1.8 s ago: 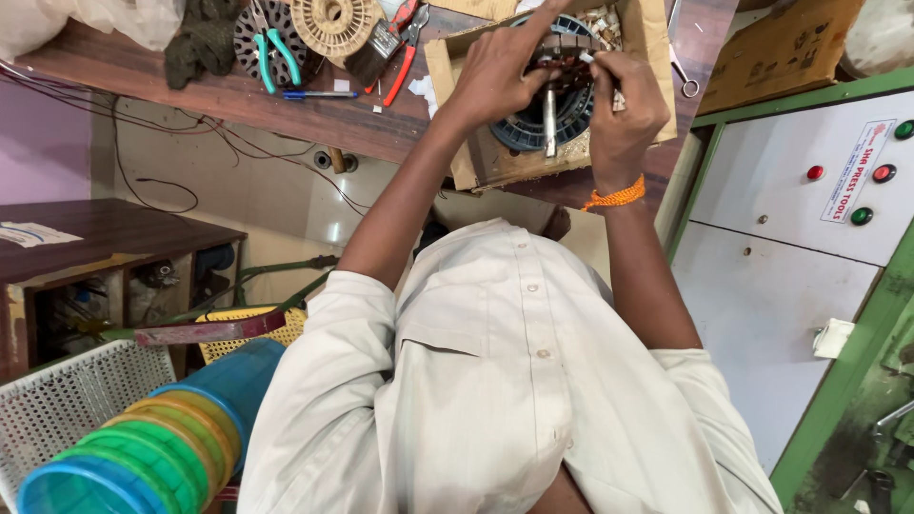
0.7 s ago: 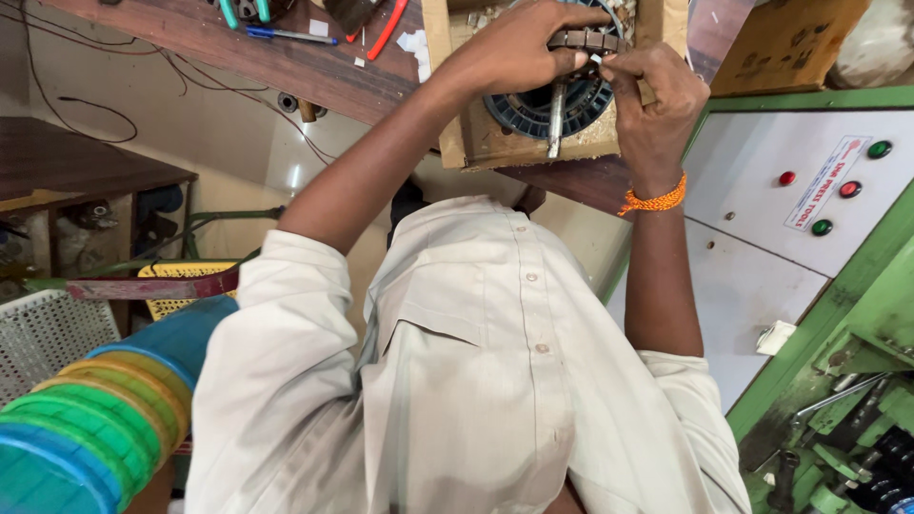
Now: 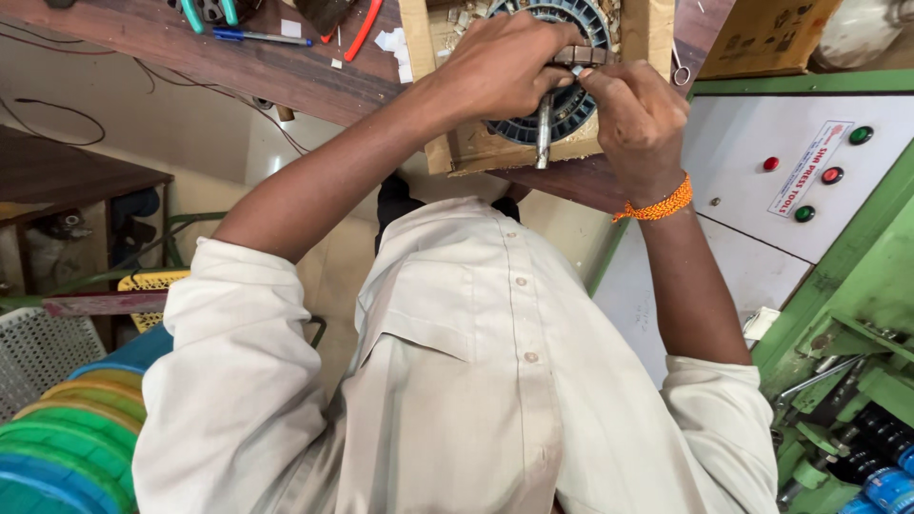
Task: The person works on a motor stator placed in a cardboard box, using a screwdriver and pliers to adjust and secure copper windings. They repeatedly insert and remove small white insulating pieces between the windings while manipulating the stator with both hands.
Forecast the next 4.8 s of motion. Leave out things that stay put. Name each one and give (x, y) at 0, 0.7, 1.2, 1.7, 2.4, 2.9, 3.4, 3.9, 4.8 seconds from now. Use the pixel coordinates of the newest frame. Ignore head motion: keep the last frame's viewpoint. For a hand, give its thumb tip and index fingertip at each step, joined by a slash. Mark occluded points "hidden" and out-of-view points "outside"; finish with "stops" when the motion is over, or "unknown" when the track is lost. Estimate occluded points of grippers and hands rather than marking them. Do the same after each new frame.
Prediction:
copper-wound motor stator with shaft: (566, 60) (595, 68) (588, 57) (585, 55) (556, 108) (559, 112) (562, 125) (576, 87) (578, 82)
small white insulating piece: (577, 71) (608, 78) hidden hidden hidden hidden hidden hidden hidden
left hand: (565, 78)/(578, 49) (600, 87)/(604, 59) (593, 68)/(591, 49) (589, 72)/(593, 42) (552, 144)/(555, 73) (562, 126)/(547, 86) (560, 133)/(559, 95) (585, 109)/(571, 74) (581, 89)/(570, 64)
right hand: (599, 82)/(590, 75) (624, 94)/(608, 82) (612, 82)/(596, 61) (609, 78)/(596, 58) (558, 128)/(584, 79) (565, 126)/(579, 89) (558, 153)/(595, 97) (615, 93)/(618, 93) (614, 87)/(615, 84)

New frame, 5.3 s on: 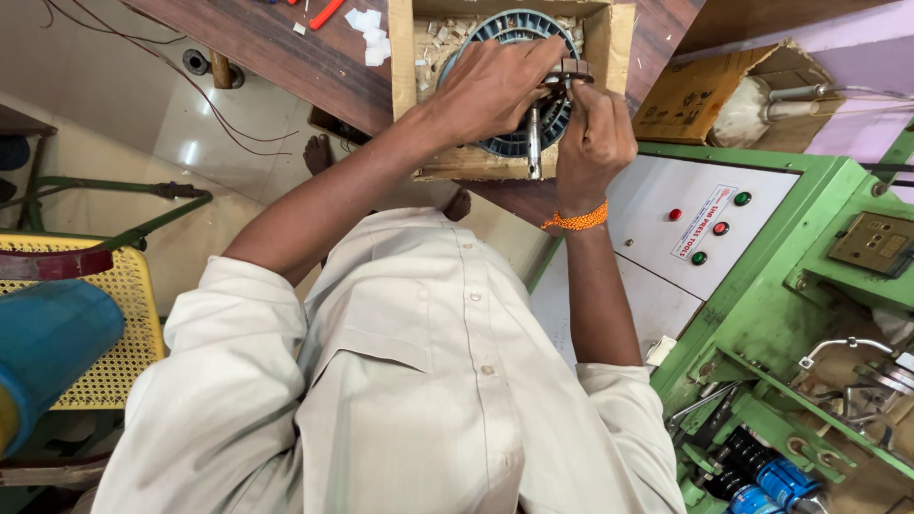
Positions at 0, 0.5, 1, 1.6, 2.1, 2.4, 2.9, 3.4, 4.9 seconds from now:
copper-wound motor stator with shaft: (551, 76) (528, 101) (523, 105) (529, 110) (529, 102) (534, 90) (535, 83) (538, 70) (540, 91)
left hand: (543, 90)/(545, 60) (510, 130)/(533, 81) (524, 127)/(520, 83) (532, 127)/(524, 91) (526, 112)/(519, 85) (527, 114)/(534, 69) (529, 102)/(539, 64) (529, 87)/(541, 55) (543, 116)/(548, 71)
right hand: (578, 90)/(579, 89) (533, 119)/(575, 81) (523, 121)/(556, 72) (535, 121)/(553, 88) (543, 106)/(553, 80) (539, 121)/(584, 81) (554, 125)/(549, 100) (553, 109)/(555, 84) (556, 116)/(585, 49)

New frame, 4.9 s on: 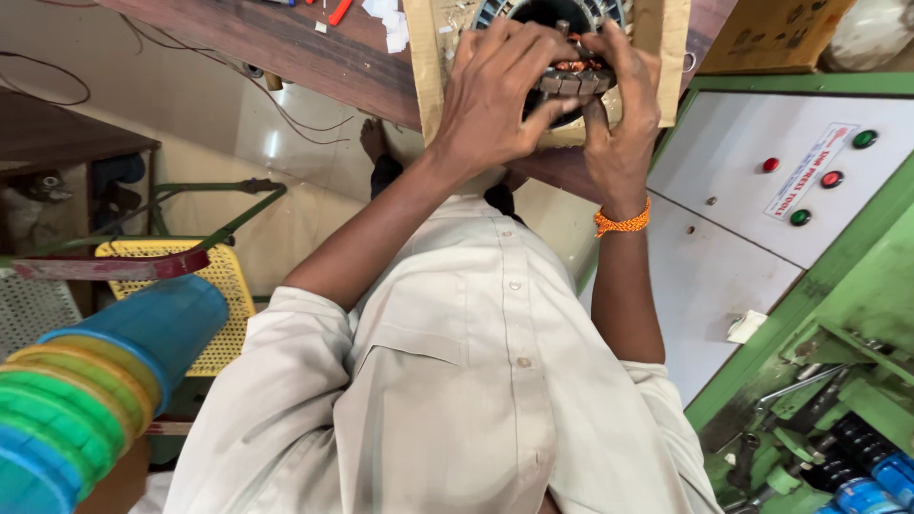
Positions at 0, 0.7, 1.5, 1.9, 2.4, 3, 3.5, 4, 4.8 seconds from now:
copper-wound motor stator with shaft: (564, 74) (555, 72) (561, 64) (565, 66) (568, 61) (566, 58) (576, 7) (582, 13) (560, 78)
left hand: (570, 102)/(567, 53) (550, 91)/(553, 49) (561, 92)/(553, 61) (568, 94)/(555, 66) (564, 97)/(564, 53) (554, 78)/(579, 44) (569, 34)/outside (571, 32)/outside (562, 108)/(574, 58)
right hand: (589, 96)/(612, 18) (560, 92)/(581, 50) (574, 86)/(596, 52) (575, 84)/(595, 68) (641, 99)/(656, 74) (630, 121)/(624, 107) (607, 69)/(607, 10) (595, 62)/(609, 15) (582, 107)/(612, 65)

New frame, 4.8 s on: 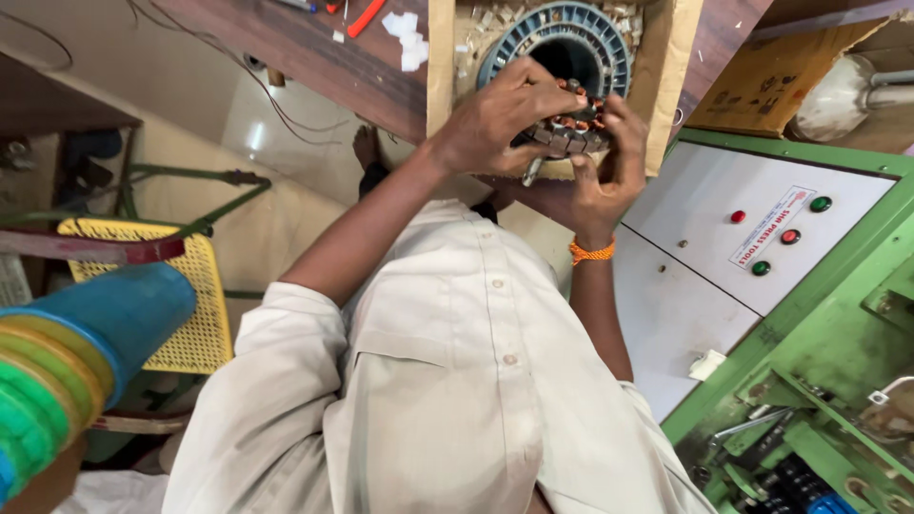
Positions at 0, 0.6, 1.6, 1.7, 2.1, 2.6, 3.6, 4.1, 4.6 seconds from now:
copper-wound motor stator with shaft: (561, 121) (559, 116) (574, 114) (574, 116) (571, 119) (569, 120) (510, 100) (476, 95) (541, 99)
left hand: (559, 148)/(577, 106) (559, 145)/(556, 117) (558, 134)/(568, 107) (562, 141)/(570, 107) (556, 137)/(565, 107) (564, 145)/(569, 114) (489, 113)/(497, 85) (435, 104)/(460, 85) (499, 146)/(521, 94)
right hand: (578, 150)/(609, 116) (574, 142)/(587, 123) (617, 160)/(631, 132) (612, 161)/(625, 132) (578, 143)/(599, 114) (582, 136)/(598, 114) (692, 79)/(683, 74) unknown

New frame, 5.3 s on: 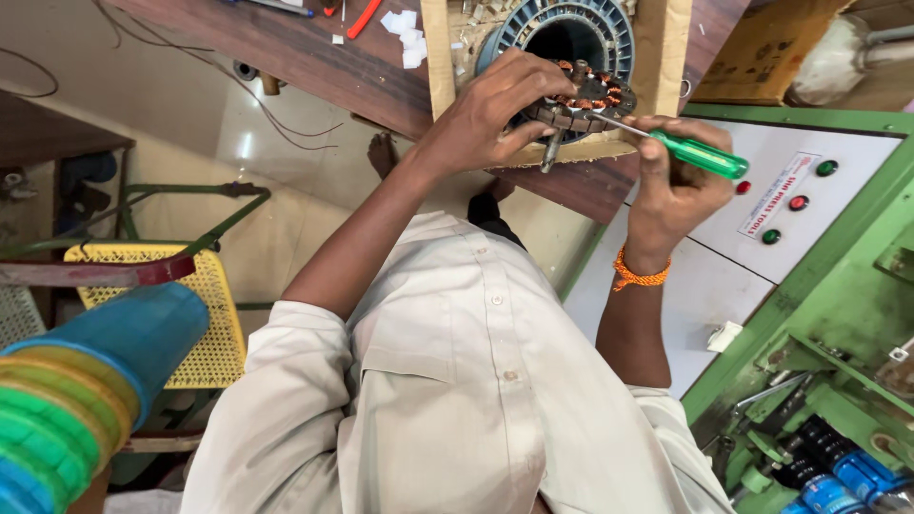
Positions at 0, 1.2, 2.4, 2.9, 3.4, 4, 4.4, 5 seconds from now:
copper-wound motor stator with shaft: (576, 100) (577, 101) (586, 59) (590, 52) (575, 58) (581, 50) (581, 44) (570, 61)
green-handled screwdriver: (671, 143) (640, 124) (687, 71) (681, 46) (654, 46) (651, 68) (655, 54) (691, 81)
left hand: (545, 135)/(566, 87) (576, 129)/(602, 91) (593, 80)/(608, 24) (594, 73)/(613, 12) (583, 66)/(598, 24) (584, 63)/(594, 23) (589, 53)/(597, 12) (560, 75)/(578, 30)
right hand: (648, 136)/(674, 126) (608, 127)/(622, 106) (654, 72)/(671, 49) (641, 53)/(657, 39) (621, 46)/(635, 39) (610, 63)/(627, 54) (612, 57)/(632, 48) (655, 90)/(682, 56)

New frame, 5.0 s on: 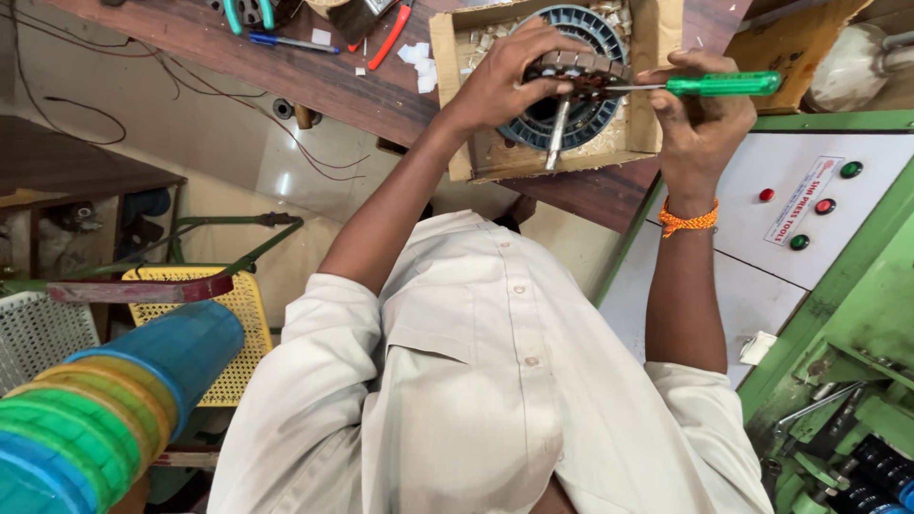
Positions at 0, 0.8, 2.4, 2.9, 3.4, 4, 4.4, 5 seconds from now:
copper-wound motor stator with shaft: (574, 77) (577, 71) (579, 92) (575, 98) (569, 109) (571, 112) (563, 96) (563, 96)
green-handled screwdriver: (688, 86) (658, 58) (764, 57) hidden hidden hidden hidden hidden
left hand: (566, 91)/(579, 49) (584, 100)/(601, 27) (569, 112)/(591, 79) (546, 131)/(572, 89) (535, 129)/(561, 82) (552, 129)/(576, 89) (411, 83)/(392, 46) (401, 148)/(377, 116)
right hand: (654, 96)/(678, 64) (630, 69)/(636, 55) (713, 60)/(726, 49) unknown

